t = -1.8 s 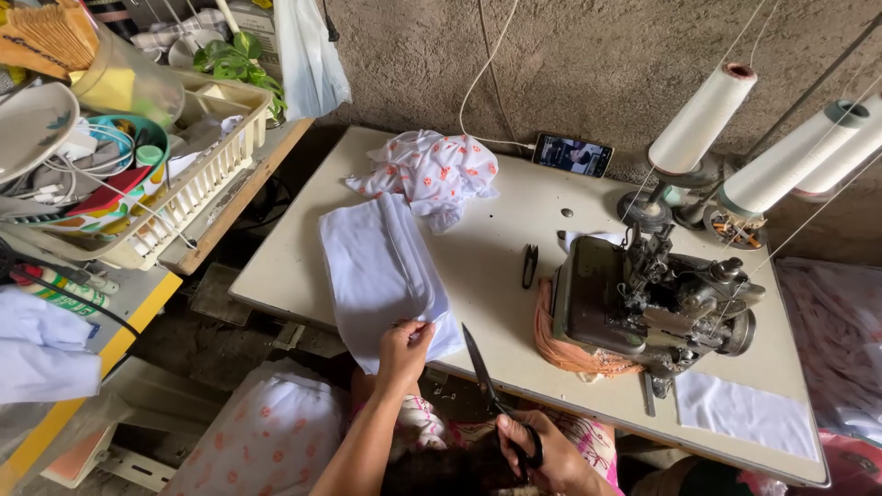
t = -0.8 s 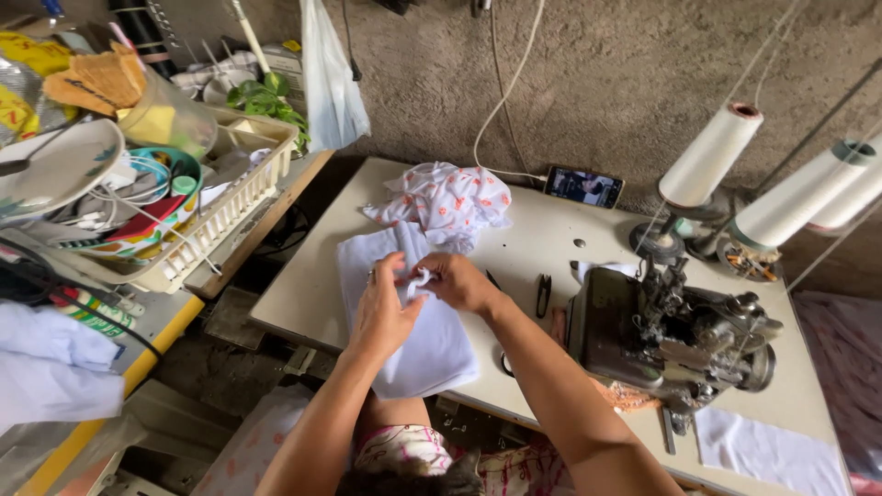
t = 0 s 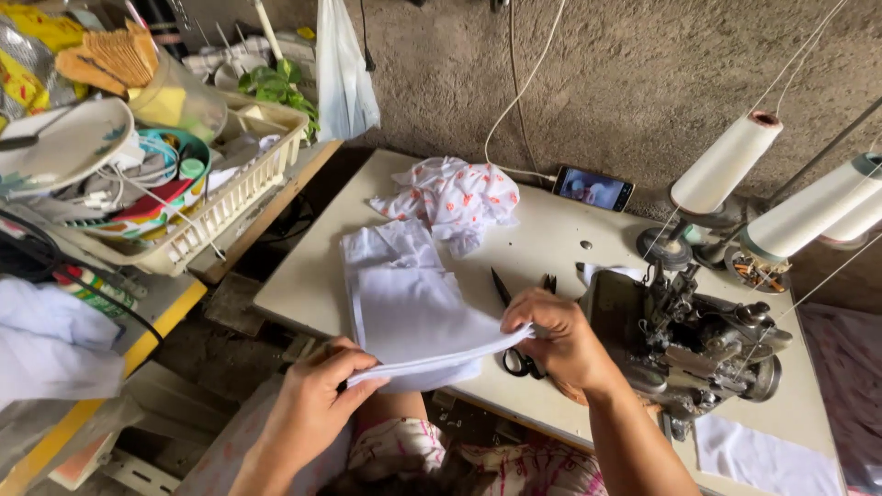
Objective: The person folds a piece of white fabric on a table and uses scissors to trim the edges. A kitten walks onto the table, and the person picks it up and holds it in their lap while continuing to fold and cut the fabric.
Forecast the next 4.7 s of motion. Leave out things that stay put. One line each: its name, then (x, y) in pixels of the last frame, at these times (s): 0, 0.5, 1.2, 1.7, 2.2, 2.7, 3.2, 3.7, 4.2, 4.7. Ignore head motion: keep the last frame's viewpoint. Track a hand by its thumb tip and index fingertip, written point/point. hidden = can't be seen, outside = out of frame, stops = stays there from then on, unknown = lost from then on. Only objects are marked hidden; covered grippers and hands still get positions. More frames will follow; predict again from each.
white fabric piece: (420, 328) (407, 224) (430, 368) (431, 351) (433, 350) (438, 357) (439, 349) (433, 363) (434, 358) (422, 337)
left hand: (382, 377)/(372, 373) (341, 177)/(335, 167) (388, 422)/(382, 426) (384, 321)/(375, 316) (392, 314)/(379, 292) (456, 314)/(460, 301) (427, 328)/(433, 309) (388, 330)/(393, 316) (450, 340)/(438, 332) (379, 304)/(378, 297)
right hand: (506, 338)/(507, 333) (491, 151)/(500, 165) (513, 411)/(505, 405) (461, 314)/(477, 316) (458, 305)/(470, 305) (462, 312)/(470, 306) (477, 384)/(477, 368) (504, 339)/(510, 303) (453, 329)/(448, 274) (492, 304)/(479, 302)

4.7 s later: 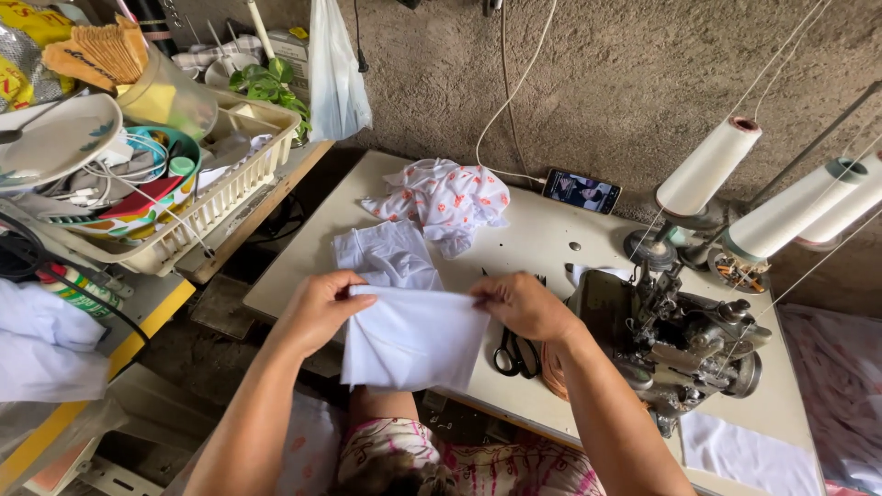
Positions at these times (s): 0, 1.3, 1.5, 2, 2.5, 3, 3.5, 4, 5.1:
white fabric piece: (413, 338) (412, 341) (413, 341) (416, 348) (410, 348) (413, 354) (417, 358) (311, 322) (299, 301)
white fabric piece: (387, 262) (387, 262) (387, 262) (387, 262) (387, 262) (387, 262) (387, 262) (387, 262) (388, 307)
left hand: (371, 305)/(369, 298) (369, 337)/(361, 340) (371, 336)/(358, 327) (401, 346)/(393, 330) (368, 357)/(380, 360) (426, 352)/(412, 318) (401, 351)/(396, 335) (298, 303)/(301, 283) (440, 376)/(433, 356)
right hand: (482, 304)/(470, 303) (457, 307)/(463, 313) (462, 310)/(463, 299) (445, 336)/(443, 326) (461, 368)/(455, 360) (419, 375)/(419, 327) (449, 341)/(453, 333) (375, 348)/(375, 317) (450, 354)/(464, 354)

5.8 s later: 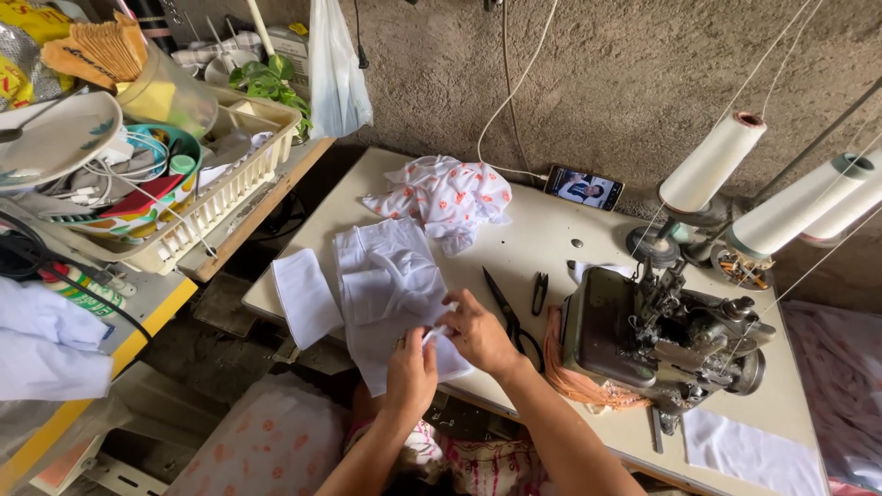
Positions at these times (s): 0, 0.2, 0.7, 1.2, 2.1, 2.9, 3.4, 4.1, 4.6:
large black scissors: (510, 321) (510, 321) (510, 321) (510, 321) (510, 321) (510, 321) (506, 308) (521, 413) (525, 464)
white fabric piece: (397, 303) (405, 299) (417, 266) (455, 411) (393, 316) (400, 311) stops
left hand: (430, 342)/(428, 333) (377, 335)/(380, 325) (308, 156)/(316, 140) (345, 345)/(336, 353) (360, 411)/(362, 405) (423, 272)/(409, 249) (429, 298)/(413, 273) (461, 362)/(455, 341) (460, 376)/(453, 379)
right hand: (444, 329)/(437, 327) (468, 285)/(438, 269) (494, 156)/(480, 155) (563, 297)/(523, 298) (474, 362)/(458, 361) (456, 368)/(462, 359) (505, 359)/(503, 340) (517, 432)/(515, 432) (547, 469)/outside

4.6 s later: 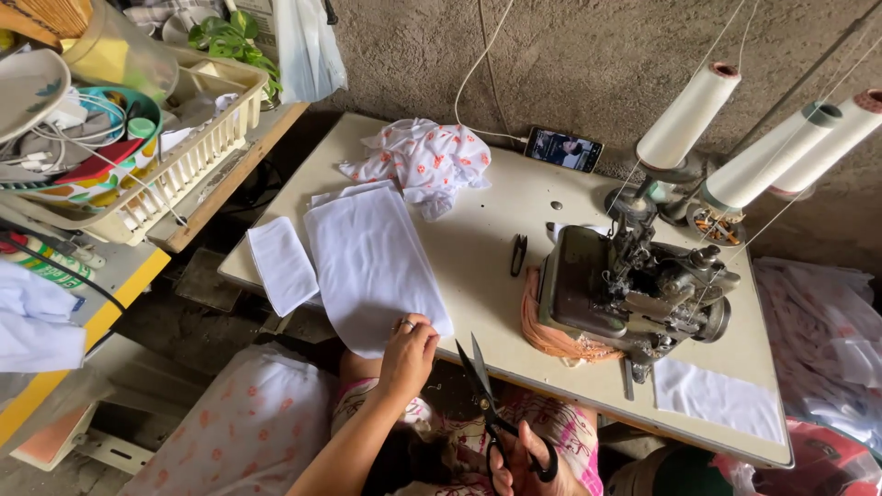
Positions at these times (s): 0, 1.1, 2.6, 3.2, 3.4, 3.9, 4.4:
large black scissors: (489, 406) (474, 397) (425, 319) (388, 265) (379, 242) (370, 217) (358, 201)
white fabric piece: (375, 270) (375, 269) (367, 265) (361, 262) stops
left hand: (438, 337)/(431, 339) (432, 331)/(430, 331) (428, 329)/(430, 330) (421, 327)/(425, 332) stops
right hand: (520, 418)/(498, 460) (501, 400)/(479, 446) (471, 338)/(451, 383) (441, 300)/(439, 332) (443, 271)/(431, 317) (423, 246)/(424, 274) (415, 216)/(411, 260)

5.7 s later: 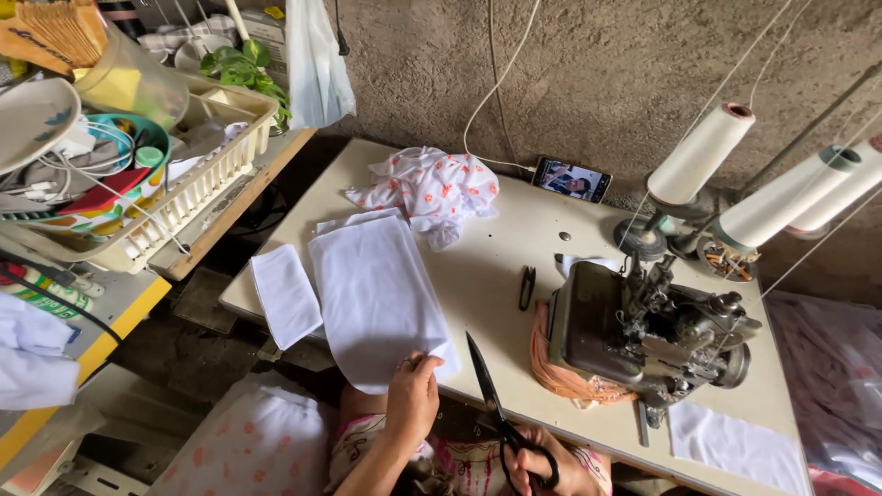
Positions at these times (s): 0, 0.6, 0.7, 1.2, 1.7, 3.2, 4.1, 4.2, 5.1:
large black scissors: (493, 405) (503, 439) (496, 441) (466, 424) (476, 407) (462, 377) (442, 349) (443, 344) (425, 291)
right hand: (522, 453)/(522, 477) (533, 461)/outside (527, 466)/outside (485, 437)/(464, 485) (494, 423)/(484, 470) (483, 378)/(464, 426) (453, 357)/(451, 396) (459, 347)/(448, 392) (443, 285)/(433, 330)

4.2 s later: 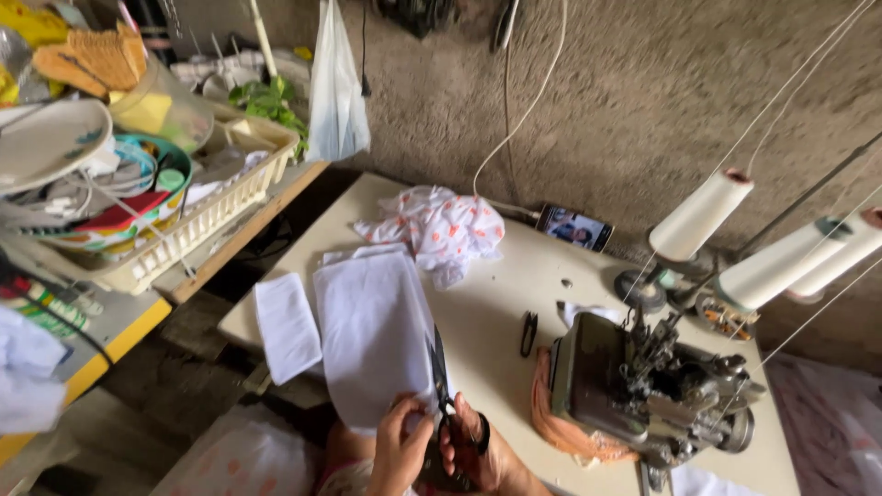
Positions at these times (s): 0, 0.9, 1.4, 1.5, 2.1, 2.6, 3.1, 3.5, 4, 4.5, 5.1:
large black scissors: (442, 390) (428, 334) (417, 311) (416, 314) (409, 292) (435, 306) outside (463, 488) (468, 491) outside (476, 464)
left hand: (436, 412)/(434, 424) (421, 415)/(423, 418) (422, 420)/(422, 419) (421, 420)/(422, 419) (422, 420)/(423, 420) (429, 410)/(430, 414) (424, 407)/(424, 407) (425, 407)/(427, 408) (418, 403)/(416, 402) (419, 402)/(418, 401) (437, 412)/(435, 406)
right hand: (459, 394)/(444, 442) (447, 329)/(433, 375) (434, 302)/(423, 344) (427, 305)/(424, 333) (421, 277)/(414, 320) (438, 309)/(446, 353) outside outside outside outside (496, 485)/outside

